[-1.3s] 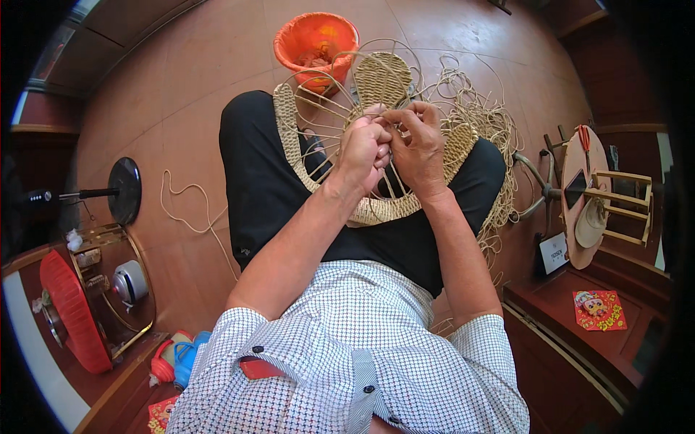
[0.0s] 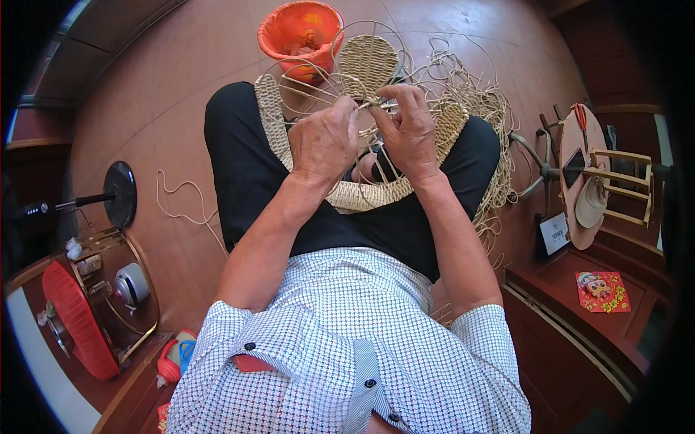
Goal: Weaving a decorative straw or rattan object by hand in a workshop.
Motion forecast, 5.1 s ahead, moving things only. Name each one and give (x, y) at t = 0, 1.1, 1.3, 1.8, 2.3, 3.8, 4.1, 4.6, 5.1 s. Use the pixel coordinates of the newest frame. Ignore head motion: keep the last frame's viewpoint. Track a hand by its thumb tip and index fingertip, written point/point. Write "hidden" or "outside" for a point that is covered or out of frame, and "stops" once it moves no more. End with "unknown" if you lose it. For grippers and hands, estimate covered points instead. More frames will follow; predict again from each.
partly woven wire basket frame: (364, 136) (346, 130) (348, 129) (353, 127) (348, 127) (356, 124) (358, 122) (358, 117) (360, 113)
long straw weaving cord: (363, 105) (205, 182) (211, 178) (310, 138) (196, 164) (349, 97) (365, 86) (373, 60) (378, 56)
left hand: (353, 116)/(347, 116) (117, 294)/(113, 301) (129, 246)/(124, 238) (290, 162)/(288, 161) (82, 277)/(86, 282) (343, 105)/(343, 85) (363, 69)/(360, 62) (384, 27)/(380, 22) (385, 20)/(379, 20)
right hand: (377, 110)/(383, 93) (364, 98)/(372, 96) (365, 97)/(372, 95) (368, 97)/(376, 96) (366, 97)/(374, 95) (368, 101)/(374, 101) (367, 106)/(382, 93) (368, 112)/(384, 98) (408, 58)/(416, 50)

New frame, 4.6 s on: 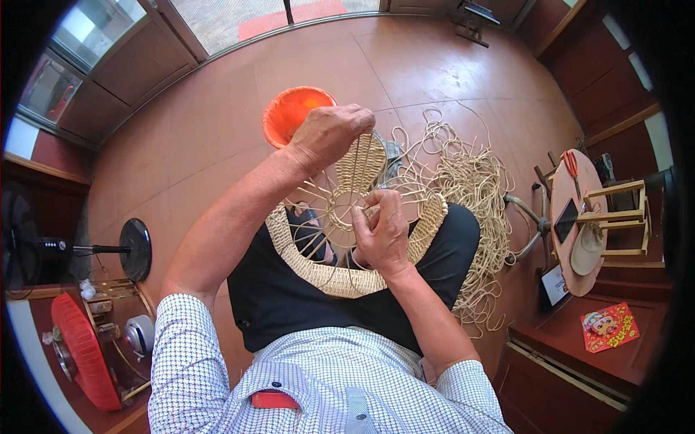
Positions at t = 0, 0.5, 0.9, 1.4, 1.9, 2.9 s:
long straw weaving cord: (359, 163) (363, 158) (368, 142) (361, 145) (365, 152) (310, 144)
left hand: (367, 129)/(364, 123) (369, 121)/(364, 121) (365, 122)/(365, 120) (356, 158)/(359, 161) (352, 161)/(348, 154) (238, 169)/(266, 173)
right hand: (357, 211)/(370, 199) (389, 160)/(396, 152) (374, 144)/(376, 144) (378, 147)/(379, 144) (376, 141)/(371, 147) (372, 137)/(378, 141)

